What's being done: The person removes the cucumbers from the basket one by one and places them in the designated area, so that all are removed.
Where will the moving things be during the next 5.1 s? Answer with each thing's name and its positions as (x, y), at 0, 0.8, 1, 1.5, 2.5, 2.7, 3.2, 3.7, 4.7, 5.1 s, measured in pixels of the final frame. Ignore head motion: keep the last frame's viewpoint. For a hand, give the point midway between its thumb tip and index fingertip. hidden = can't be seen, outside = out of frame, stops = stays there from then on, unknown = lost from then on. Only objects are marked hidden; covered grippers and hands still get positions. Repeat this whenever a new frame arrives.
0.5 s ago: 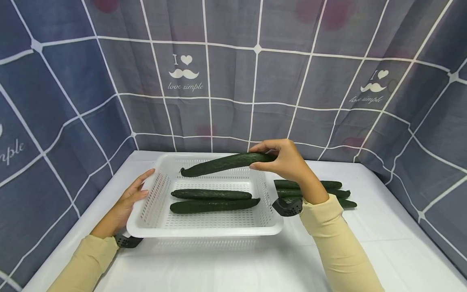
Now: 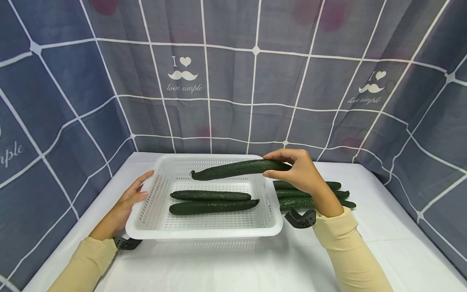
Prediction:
long curved green cucumber: (246, 167) (269, 178) (277, 181) (290, 188) (314, 193) (319, 195) (328, 196) (327, 201) (320, 207) (318, 210)
right hand: (262, 168) (285, 181) (290, 185) (302, 190) (329, 196) (334, 198) (344, 199) (342, 204) (324, 211) (319, 215)

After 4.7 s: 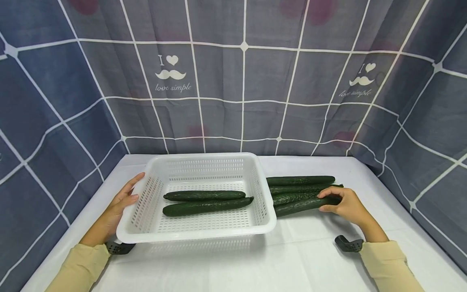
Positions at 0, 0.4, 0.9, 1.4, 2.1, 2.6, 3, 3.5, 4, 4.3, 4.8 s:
long curved green cucumber: (312, 204) (310, 206) (310, 208) (304, 210) stops
right hand: (318, 205) (314, 210) (314, 210) (310, 206) (302, 205) (290, 200) (279, 195) (266, 191) (253, 180) (243, 175) (224, 172)

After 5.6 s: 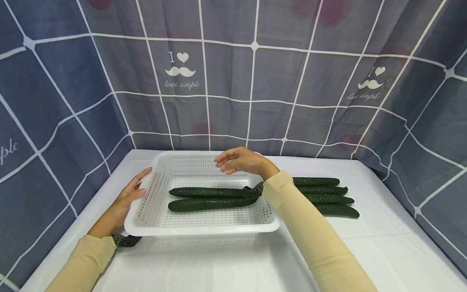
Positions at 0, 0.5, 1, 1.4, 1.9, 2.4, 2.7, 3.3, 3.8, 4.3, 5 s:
straight dark green cucumber: (209, 192) (209, 192) (209, 192) (209, 192) (209, 192) (209, 192) (209, 192) (209, 188) (208, 182) (207, 175) (206, 168)
right hand: (215, 167) (207, 170) (209, 178) (210, 184) (211, 193) (211, 196) (211, 195) (210, 190) (209, 184) (209, 176) (211, 168)

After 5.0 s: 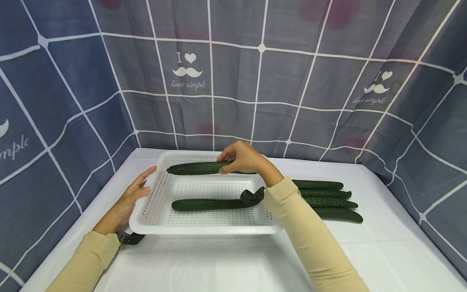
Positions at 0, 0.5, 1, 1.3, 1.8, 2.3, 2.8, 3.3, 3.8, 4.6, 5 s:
straight dark green cucumber: (211, 168) (213, 168) (223, 168) (234, 170) (251, 173) (263, 178) (276, 184) (289, 191) (297, 196) (312, 202) (318, 205)
right hand: (216, 169) (224, 168) (240, 169) (251, 170) (267, 175) (278, 180) (292, 188) (302, 194) (310, 199) (325, 205) (331, 208)

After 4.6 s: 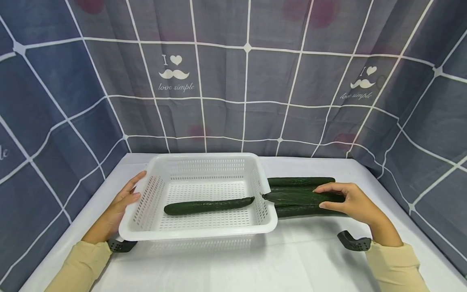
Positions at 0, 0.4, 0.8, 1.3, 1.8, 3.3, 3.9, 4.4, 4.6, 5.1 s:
straight dark green cucumber: (304, 199) (311, 201) (313, 203) (312, 208) (309, 212) (309, 217) stops
right hand: (316, 201) (322, 204) (327, 206) (327, 211) (320, 217) (317, 225) (315, 223) (308, 215) (307, 213) (302, 210)

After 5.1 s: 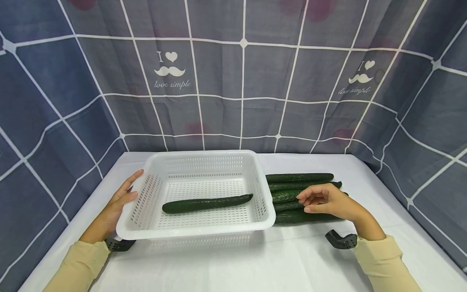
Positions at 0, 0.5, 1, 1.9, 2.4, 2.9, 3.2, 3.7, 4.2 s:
right hand: (301, 207) (290, 203) (277, 195) (253, 182) (239, 179) (228, 178) (222, 181) (215, 185) (211, 190)

